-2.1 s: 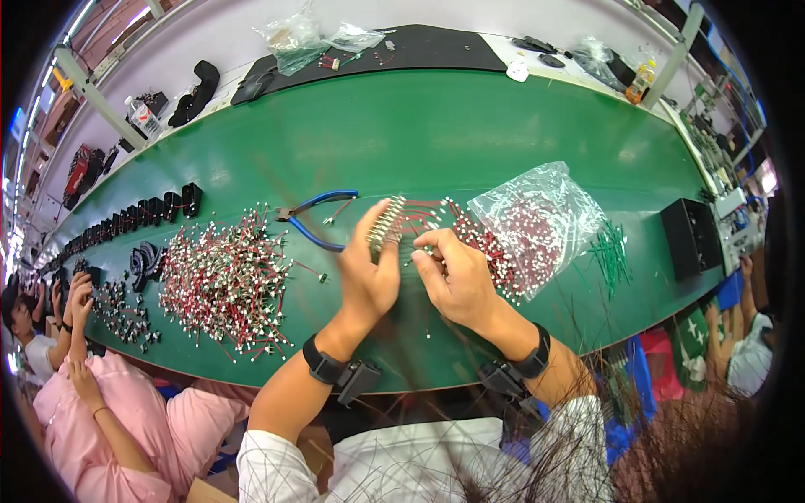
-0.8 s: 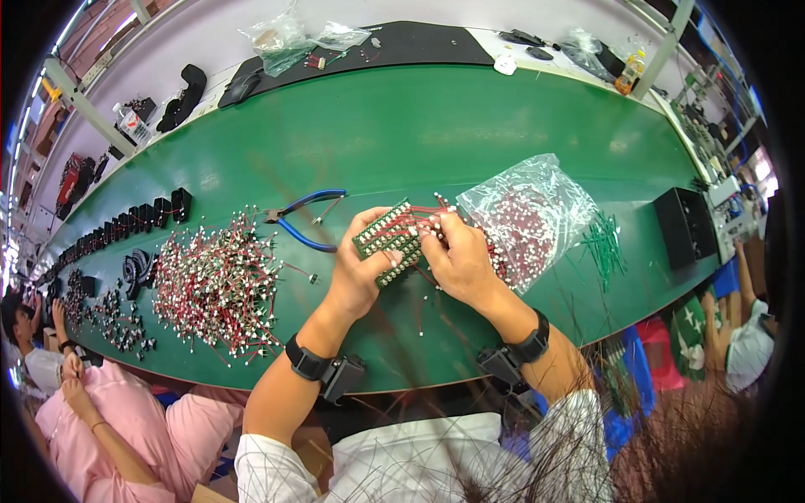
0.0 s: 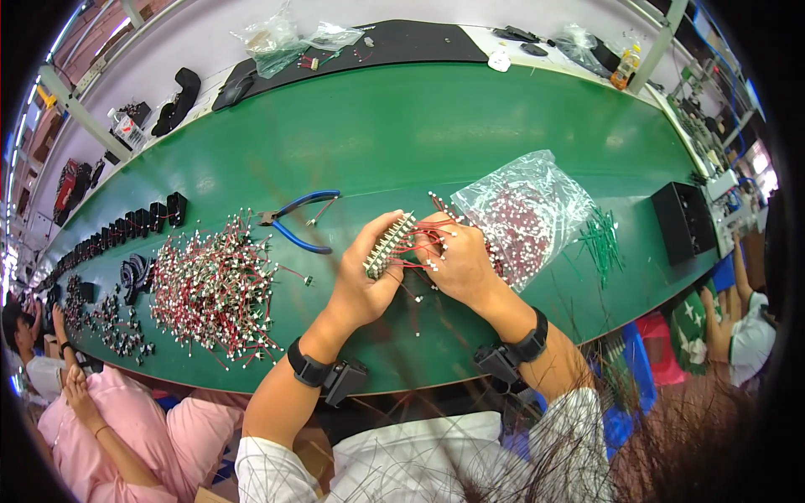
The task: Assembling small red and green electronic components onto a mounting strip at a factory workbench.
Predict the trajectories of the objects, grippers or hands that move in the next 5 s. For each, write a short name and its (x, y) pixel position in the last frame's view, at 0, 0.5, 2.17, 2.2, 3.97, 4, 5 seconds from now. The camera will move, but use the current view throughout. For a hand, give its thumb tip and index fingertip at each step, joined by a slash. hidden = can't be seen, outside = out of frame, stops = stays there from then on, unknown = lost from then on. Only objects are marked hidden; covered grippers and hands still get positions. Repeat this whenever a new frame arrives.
green circuit board panel: (390, 244) (391, 245) (393, 244) (393, 243) (350, 225) (351, 225) (373, 234)
red wire with white connector: hidden hidden hidden hidden (416, 236) (416, 236) (402, 246)
left hand: (399, 260)/(398, 214) (396, 260)/(399, 215) (403, 258)/(398, 212) (404, 258)/(398, 212) (362, 231)/(347, 195) (362, 232)/(347, 196) (385, 247)/(367, 202)
right hand: (418, 243)/(421, 235) (419, 240)/(425, 224) (417, 241)/(427, 223) (417, 240)/(427, 223) (421, 236)/(431, 216) (422, 236)/(430, 217) (412, 235)/(418, 233)

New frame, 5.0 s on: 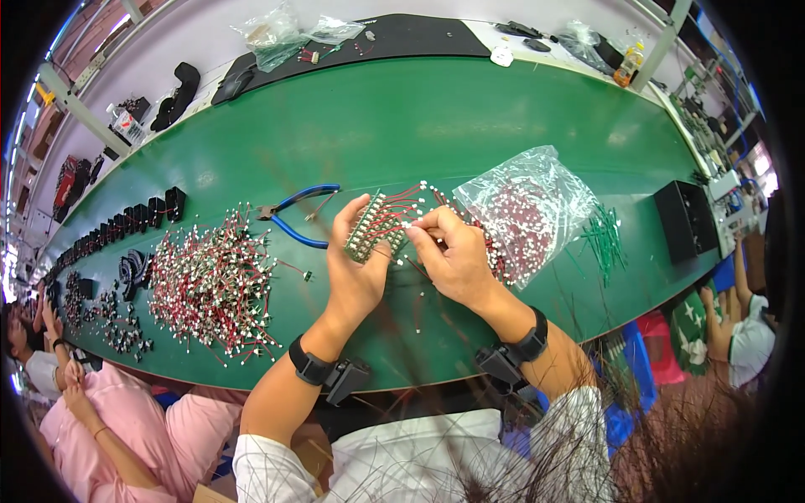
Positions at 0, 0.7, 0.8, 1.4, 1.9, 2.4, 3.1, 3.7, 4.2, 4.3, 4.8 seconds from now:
green circuit board panel: (374, 229) (388, 238) (391, 241) (393, 243) (394, 243) (396, 243) (362, 223) (370, 216) (371, 216) (373, 215) (363, 218)
red wire with white connector: (404, 241) (418, 255) (420, 256) (425, 259) (425, 259) (427, 260) hidden hidden hidden hidden hidden
left hand: (386, 242)/(369, 196) (400, 252)/(389, 207) (402, 254)/(392, 208) (398, 255)/(396, 209) (399, 254)/(396, 208) (396, 257)/(400, 211) (374, 239)/(359, 197) (380, 230)/(361, 188) (380, 231)/(362, 189) (380, 230)/(363, 188) (375, 229)/(349, 186)
right hand: (414, 230)/(420, 228) (418, 233)/(420, 221) (417, 233)/(420, 225) (416, 235)/(419, 231) (416, 235)/(421, 233) (419, 234)/(427, 233) (420, 232)/(420, 217) (436, 248)/(433, 217) (439, 249)/(441, 242) (439, 245)/(442, 240) (440, 210)/(442, 209)

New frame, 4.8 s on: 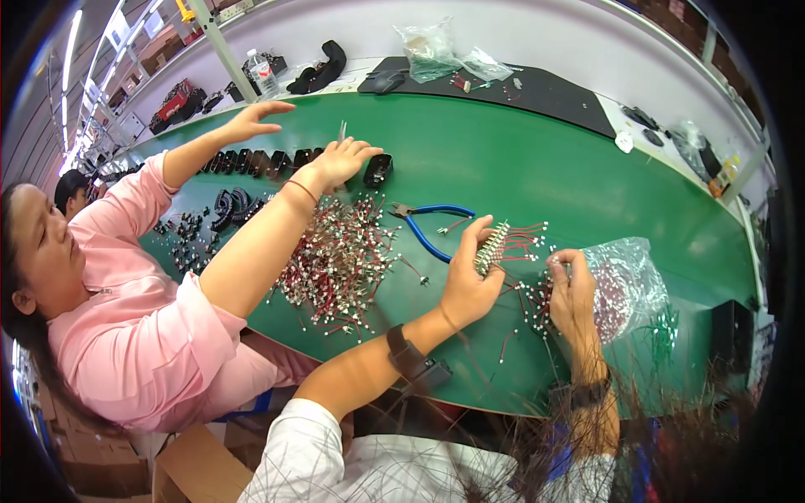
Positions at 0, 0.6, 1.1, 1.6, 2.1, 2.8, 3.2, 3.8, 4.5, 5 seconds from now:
green circuit board panel: (492, 249) (496, 250) (488, 249) (492, 252) (508, 270) (513, 278) (513, 276) (498, 272) (511, 277) (511, 274)
red wire with white connector: (552, 262) (559, 263) (544, 269) (519, 283) (528, 284) (532, 294) (533, 293) (521, 288) (531, 297) (529, 293)
left hand: (497, 262)/(491, 217) (497, 267)/(489, 217) (496, 265)/(486, 218) (501, 267)/(491, 219) (514, 288)/(512, 239) (514, 292)/(524, 254) (514, 291)/(526, 252) (501, 284)/(512, 251) (511, 291)/(526, 252) (510, 287)/(525, 249)
right hand: (554, 265)/(556, 265) (555, 272)/(555, 256) (541, 272)/(543, 261) (526, 282)/(525, 279) (528, 282)/(532, 277) (526, 287)/(533, 278) (528, 285)/(533, 275) (518, 282)/(528, 271) (528, 282)/(534, 277) (529, 277)/(534, 272)

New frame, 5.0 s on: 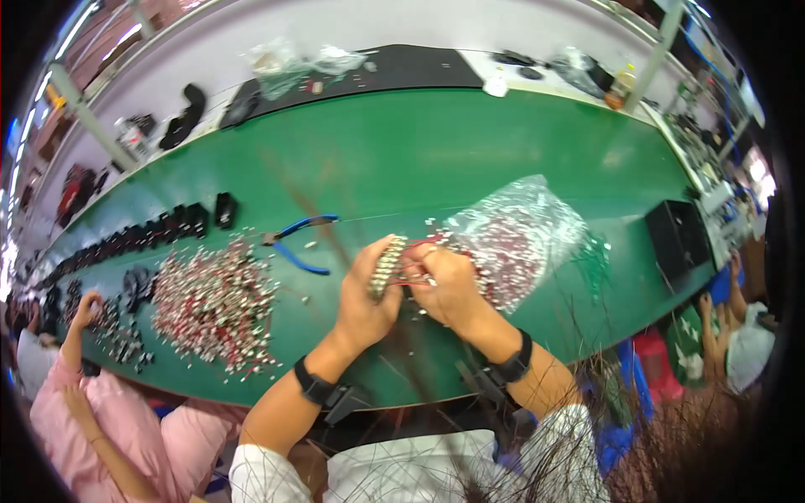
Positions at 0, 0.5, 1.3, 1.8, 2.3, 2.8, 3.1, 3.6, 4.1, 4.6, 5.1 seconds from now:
green circuit board panel: (387, 267) (358, 245) (390, 245) (385, 243) (376, 253) (389, 264) (391, 265) (408, 262) (412, 257) stops
red wire with white connector: hidden (417, 265) hidden hidden (400, 268) (413, 273) (417, 279) hidden hidden hidden hidden
left hand: (394, 279)/(392, 238) (370, 255)/(350, 220) (401, 261)/(391, 230) (392, 261)/(384, 227) (386, 268)/(377, 235) (399, 275)/(396, 242) (400, 276)/(397, 240) (394, 278)/(395, 237) (407, 284)/(410, 232) stops
right hand: (408, 263)/(412, 256) (415, 267)/(421, 257) (425, 268)/(423, 263) (419, 267)/(420, 268) (399, 272)/(400, 265) (408, 268)/(414, 261) (406, 272)/(412, 268) (407, 275)/(410, 264) (426, 258)/(427, 254) (424, 256)/(425, 256) (428, 253)/(432, 256)

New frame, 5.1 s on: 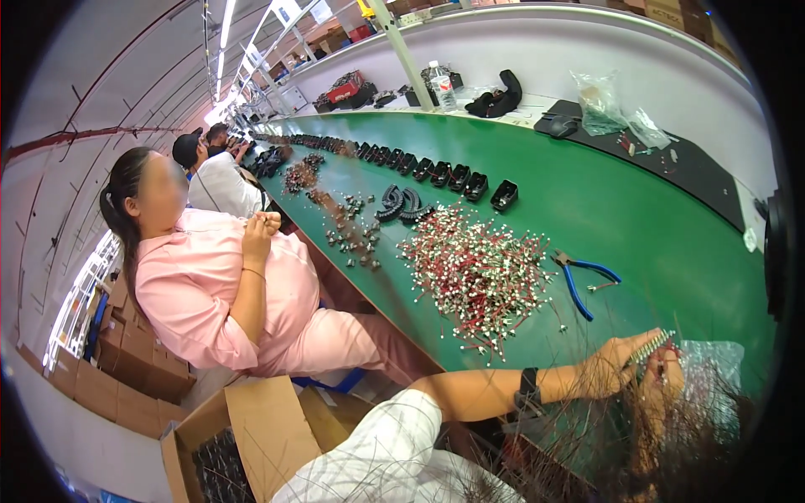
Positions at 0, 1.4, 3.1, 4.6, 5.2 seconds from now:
green circuit board panel: (648, 347) (636, 321) (644, 333) (638, 346) (636, 345)
left hand: (630, 366)/(658, 328) (638, 337)/(641, 305) (638, 355)/(652, 317) (632, 361)/(653, 326) (628, 358)/(652, 321)
right hand: (655, 354)/(655, 358) (655, 360)/(655, 357) (651, 353)/(649, 352) (641, 358)/(643, 361) (639, 357)/(644, 360)

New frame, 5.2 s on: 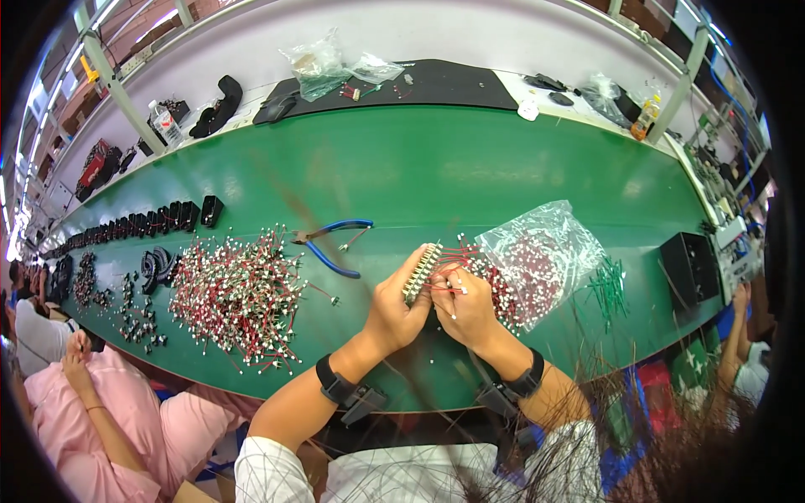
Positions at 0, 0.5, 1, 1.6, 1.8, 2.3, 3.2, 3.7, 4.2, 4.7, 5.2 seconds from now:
green circuit board panel: (421, 273) (429, 269) (443, 260) (448, 260) (440, 258) (407, 245) (395, 254) (413, 264) (421, 271) stops
left hand: (423, 288)/(424, 243) (431, 288)/(431, 245) (434, 289)/(433, 239) (435, 290)/(441, 243) (431, 285)/(434, 235) (410, 263)/(403, 224) (408, 262)/(397, 230) (423, 277)/(415, 242) (425, 288)/(422, 245) stops
right hand: (432, 281)/(440, 280) (433, 285)/(436, 276) (450, 268)/(453, 272) (453, 266)/(457, 270) (452, 265)/(452, 263) (455, 262)/(448, 257) (431, 282)/(436, 278) (429, 281)/(433, 274) (428, 286)/(437, 280) (430, 287)/(438, 279) (434, 283)/(440, 277)

